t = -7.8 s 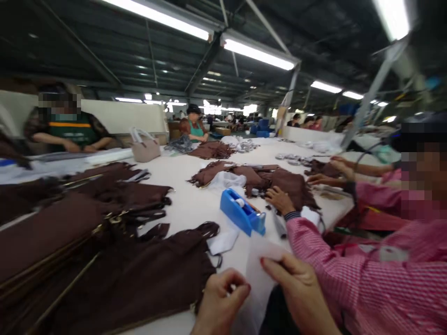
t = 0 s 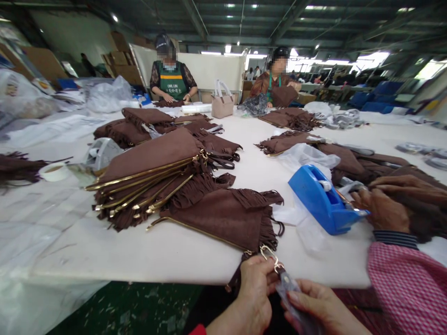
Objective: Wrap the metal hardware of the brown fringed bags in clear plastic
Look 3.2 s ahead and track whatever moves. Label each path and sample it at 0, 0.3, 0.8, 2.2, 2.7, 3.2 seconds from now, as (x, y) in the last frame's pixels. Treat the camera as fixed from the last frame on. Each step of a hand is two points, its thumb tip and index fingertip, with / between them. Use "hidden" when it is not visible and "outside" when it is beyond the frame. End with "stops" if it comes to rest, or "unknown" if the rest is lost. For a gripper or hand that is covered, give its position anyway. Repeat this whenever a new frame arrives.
brown fringed bag with gold zipper and clasp: (227, 219) (226, 219) (226, 220) (229, 231) (231, 231) (231, 235)
clear plastic sleeve: (291, 300) (293, 298) (294, 298) (287, 300) (282, 300) (277, 300)
left hand: (276, 260)/(273, 262) (272, 262)/(274, 268) (281, 284)/(285, 281) (261, 284)/(261, 290) (249, 257)/(266, 272) (258, 266)/(269, 287)
right hand: (286, 293)/(286, 300) (283, 279)/(282, 285) (286, 287)/(277, 275) (292, 305)/(283, 298) unknown

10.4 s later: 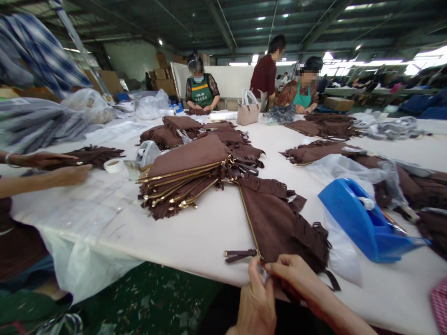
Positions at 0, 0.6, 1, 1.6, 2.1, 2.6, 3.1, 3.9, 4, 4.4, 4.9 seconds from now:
brown fringed bag with gold zipper and clasp: (279, 228) (281, 231) (282, 230) (280, 232) (279, 230) (279, 232) (279, 236) (272, 227) (269, 225) (270, 227) (269, 229)
clear plastic sleeve: (264, 275) (262, 302) (272, 304) (258, 306) (258, 305) (262, 306) (267, 305) (250, 277) (249, 277) (248, 274) (245, 275)
left hand: (266, 278)/(258, 260) (264, 274)/(265, 278) (271, 276)/(274, 276) (266, 274)/(271, 280) (266, 275)/(270, 277) (269, 280)/(275, 287) (273, 282)/(277, 292) (253, 270)/(257, 271) (252, 271)/(256, 271) (252, 268)/(255, 274) (244, 272)/(239, 259)
right hand: (266, 264)/(278, 274) (273, 277)/(272, 284) (270, 276)/(271, 280) (274, 274)/(269, 276) (285, 272)/(275, 278) (272, 277)/(274, 293) (261, 275)/(271, 299) (250, 261)/(241, 267) (249, 260)/(246, 272) (249, 258)/(250, 269) (247, 263)/(242, 249)

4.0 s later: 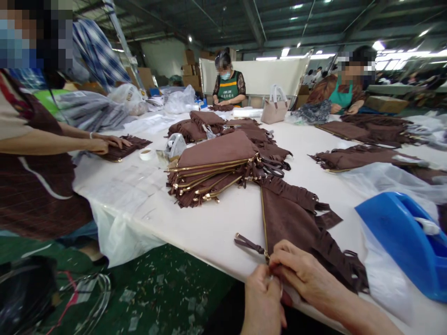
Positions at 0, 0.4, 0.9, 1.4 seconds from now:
left hand: (279, 274)/(282, 275) (277, 271)/(280, 278) (269, 273)/(262, 259) (270, 271)/(261, 253)
right hand: (277, 263)/(272, 274) (276, 261)/(277, 272) (272, 265)/(267, 249) (271, 261)/(267, 243)

